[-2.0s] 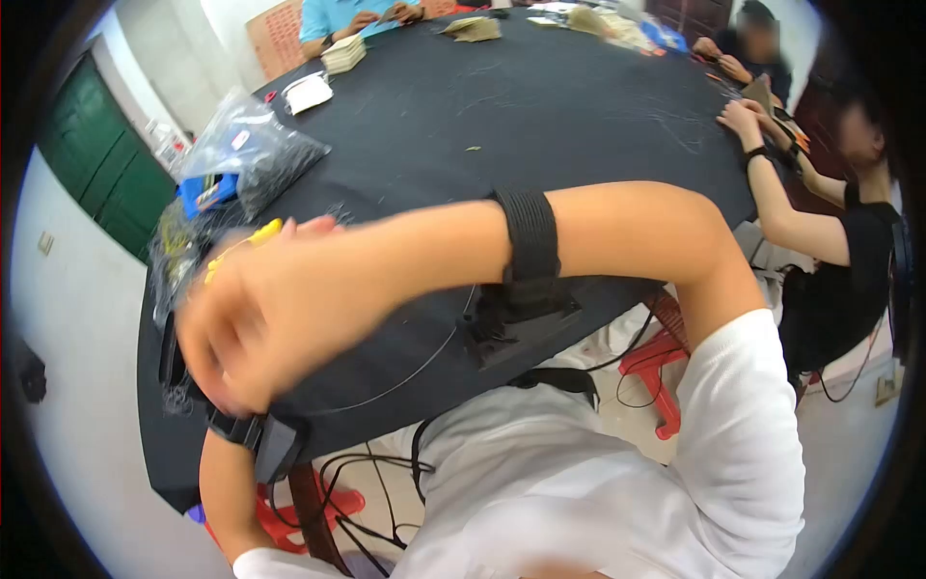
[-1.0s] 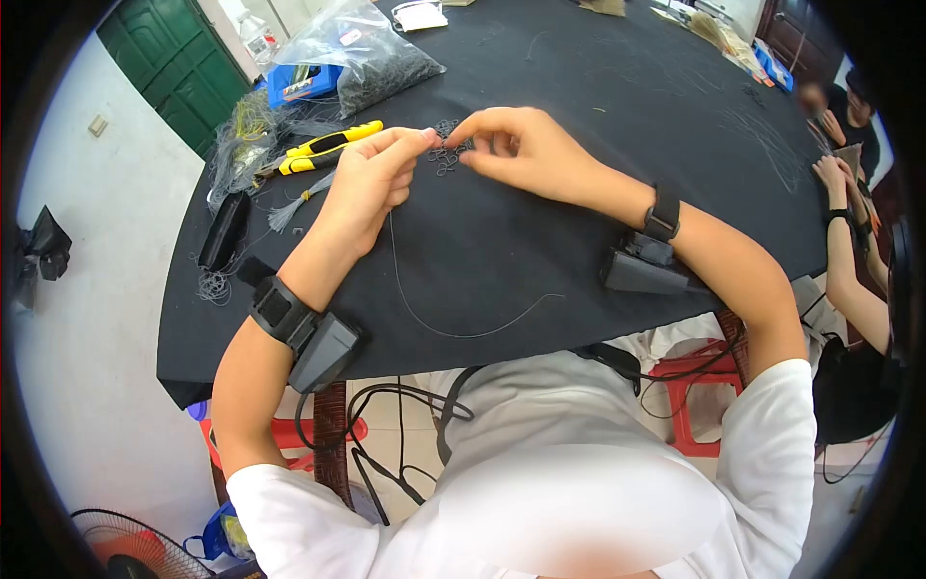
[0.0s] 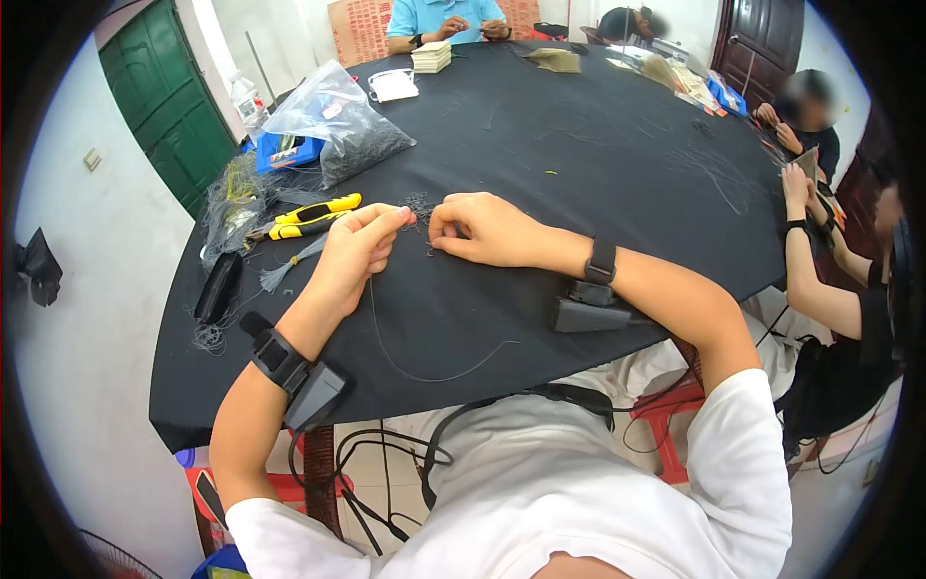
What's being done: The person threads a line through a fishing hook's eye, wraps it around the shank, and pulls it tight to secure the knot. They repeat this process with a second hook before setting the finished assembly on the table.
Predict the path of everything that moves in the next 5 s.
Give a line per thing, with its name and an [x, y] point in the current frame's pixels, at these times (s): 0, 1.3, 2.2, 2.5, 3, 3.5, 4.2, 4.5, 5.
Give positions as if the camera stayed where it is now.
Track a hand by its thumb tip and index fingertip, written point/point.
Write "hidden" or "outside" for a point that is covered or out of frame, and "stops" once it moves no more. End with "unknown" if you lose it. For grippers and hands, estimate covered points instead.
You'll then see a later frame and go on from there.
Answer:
left hand: [405, 210]/[409, 224] [401, 211]/[408, 222] [413, 219]/[421, 227] [416, 220]/[422, 227] [421, 226]/[424, 228] [412, 218]/[414, 221] [419, 225]/[420, 226] [415, 222]/[417, 220] [412, 213]/[412, 216]
right hand: [443, 246]/[440, 238] [438, 211]/[430, 204] [437, 205]/[430, 202] [432, 216]/[432, 217] [433, 224]/[436, 223] [432, 222]/[435, 221] [432, 223]/[435, 223] [431, 218]/[434, 219] [433, 215]/[434, 217]

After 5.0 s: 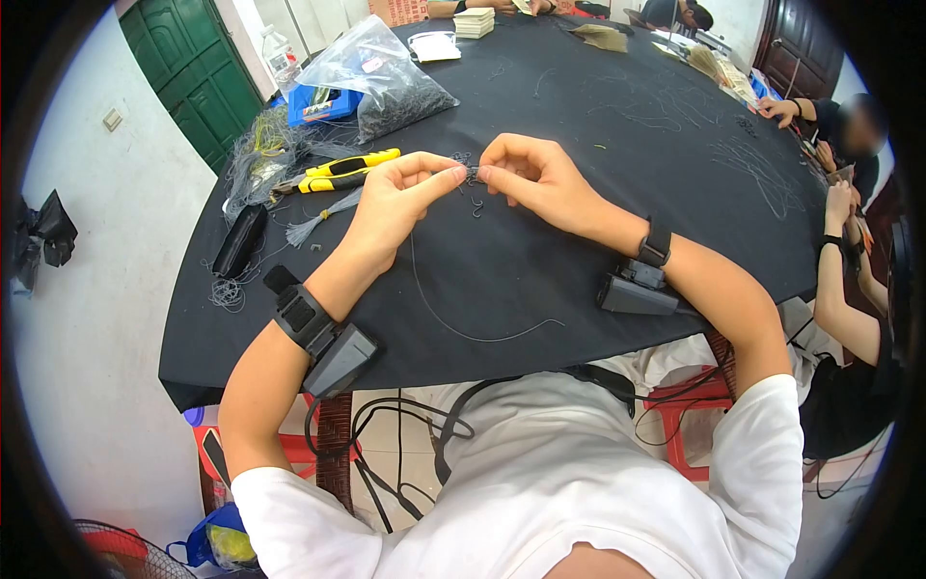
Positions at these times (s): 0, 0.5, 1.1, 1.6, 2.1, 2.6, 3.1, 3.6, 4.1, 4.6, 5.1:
left hand: [461, 171]/[460, 174] [460, 171]/[458, 177] [465, 176]/[464, 180] [462, 174]/[462, 176] [459, 170]/[465, 178] [460, 176]/[469, 174] [463, 173]/[468, 172] [466, 174]/[469, 177] [469, 185]/[476, 194] [470, 183]/[478, 182] [464, 178]/[468, 171]

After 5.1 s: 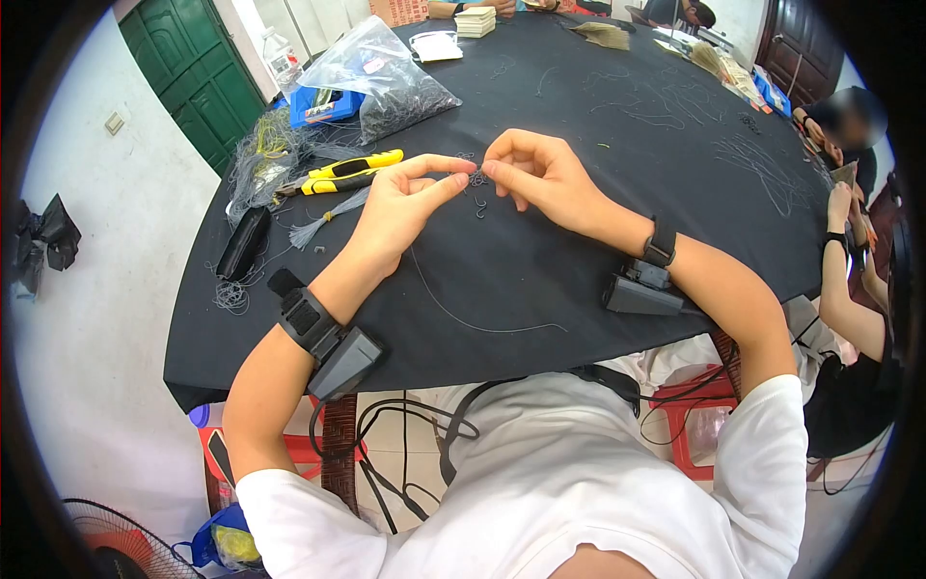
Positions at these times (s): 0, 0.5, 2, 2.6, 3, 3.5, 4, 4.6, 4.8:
thin gray fishing line: [431, 294] [431, 294] [444, 296] [445, 283] [427, 279] [485, 319] [442, 286] [519, 196] [501, 139]
small dark fishing hook: [477, 171] [480, 173] hidden hidden hidden hidden [484, 167] [410, 133] [438, 143]
left hand: [468, 179]/[472, 172] [471, 188]/[477, 182] [449, 173]/[449, 174] [453, 166]/[463, 168] [405, 146]/[415, 147] [457, 166]/[469, 163] [469, 169]/[479, 163] [382, 120]/[395, 115] [422, 144]/[430, 143]
right hand: [490, 169]/[487, 173] [489, 170]/[486, 172] [482, 180]/[478, 180] [469, 203]/[466, 211] [481, 194]/[470, 193] [467, 199]/[459, 212] [466, 200]/[456, 208] [508, 154]/[503, 160] [534, 119]/[524, 126]

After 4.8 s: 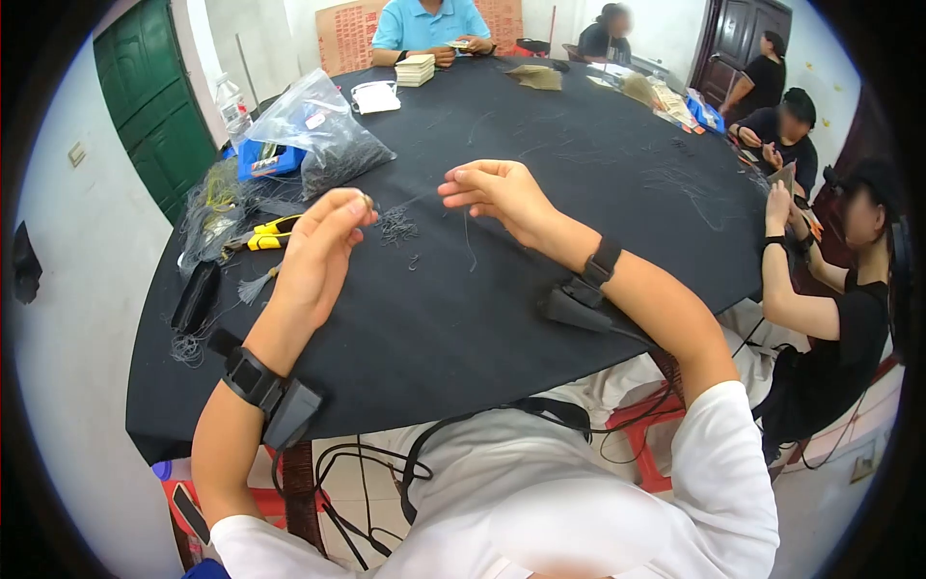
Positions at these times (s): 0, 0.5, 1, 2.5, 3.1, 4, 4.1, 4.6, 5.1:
thin gray fishing line: [427, 195] [472, 220] [489, 251] [451, 278] [452, 287] [455, 282] [454, 278] stops
small dark fishing hook: [369, 204] [437, 277] [434, 280] [407, 229] [410, 229] [411, 234] [410, 233] [413, 236] [413, 240]
left hand: [354, 206]/[362, 205] [433, 280]/[434, 279] [430, 277]/[427, 280] [398, 239]/[398, 232] [396, 239]/[396, 234] [398, 244]/[401, 237] [398, 243]/[401, 236] [403, 242]/[405, 237] [406, 241]/[405, 236]
right hand: [458, 174]/[450, 180] [507, 147]/[500, 145] [493, 146]/[482, 151] [437, 225]/[433, 228] [431, 236]/[426, 239] [433, 237]/[428, 239] [431, 239]/[428, 240] [424, 255]/[420, 254] [426, 252]/[424, 251]

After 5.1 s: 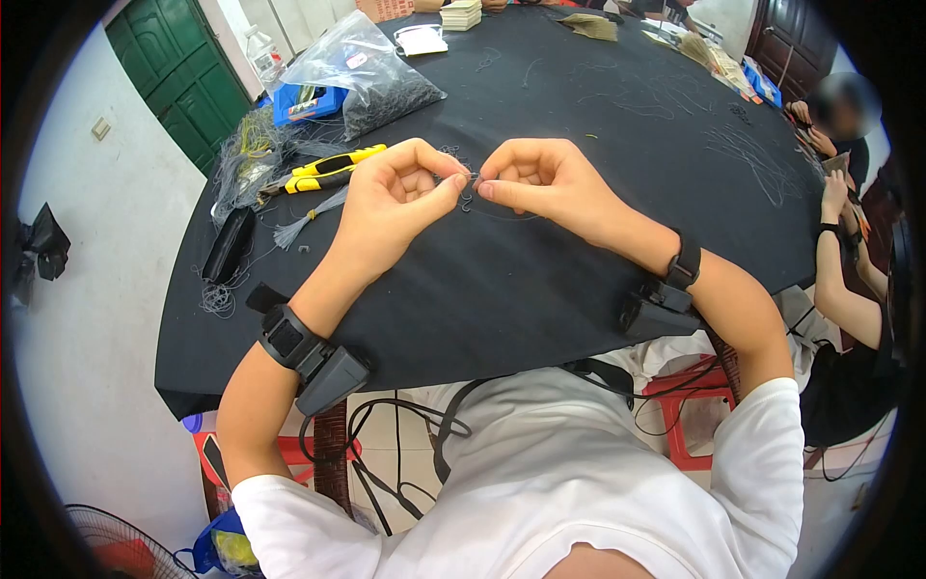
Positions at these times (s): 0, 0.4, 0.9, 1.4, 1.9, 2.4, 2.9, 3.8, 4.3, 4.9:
thin gray fishing line: [509, 217] [488, 206] [487, 207] [496, 208] [492, 201] [494, 248] [489, 204] [494, 197] stops
right hand: [484, 190]/[482, 190] [485, 190]/[483, 190] [485, 194]/[482, 194] [488, 174]/[479, 183] [494, 173]/[489, 175] [477, 217]/[477, 217] [495, 181]/[496, 183] [502, 166]/[503, 163] [503, 178]/[505, 173] [502, 176]/[505, 171]

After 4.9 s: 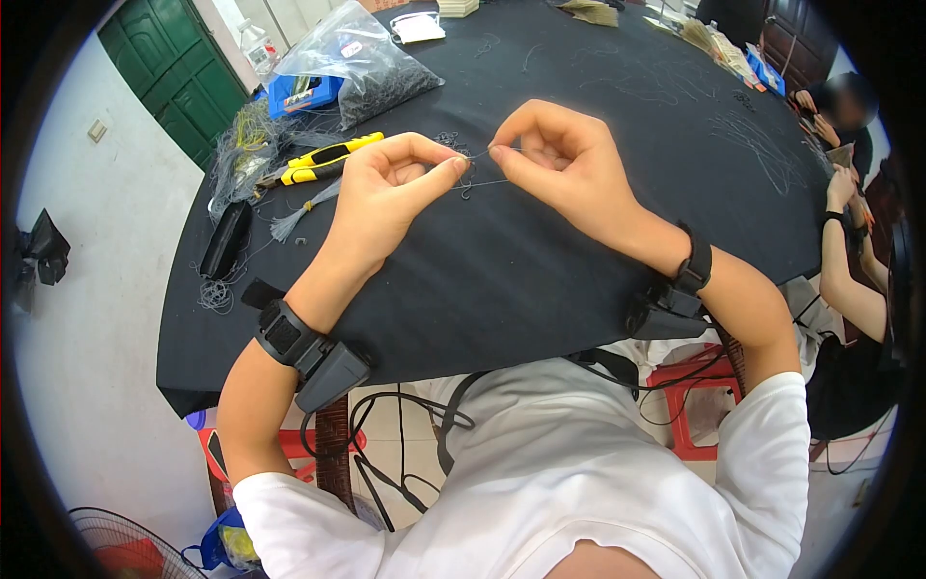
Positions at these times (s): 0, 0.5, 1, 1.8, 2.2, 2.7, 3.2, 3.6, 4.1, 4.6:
thin gray fishing line: [489, 182] [490, 182] [493, 181] [503, 236] [473, 209] [491, 225] [486, 229] [464, 212] [493, 191] [499, 182]
right hand: [502, 160]/[504, 156] [502, 159]/[505, 154] [503, 158]/[506, 153] [493, 177]/[494, 183] [482, 200]/[490, 200] [483, 187]/[494, 190] [475, 196]/[494, 200] [478, 209]/[496, 213] [496, 163]/[500, 161] [497, 155]/[498, 154]

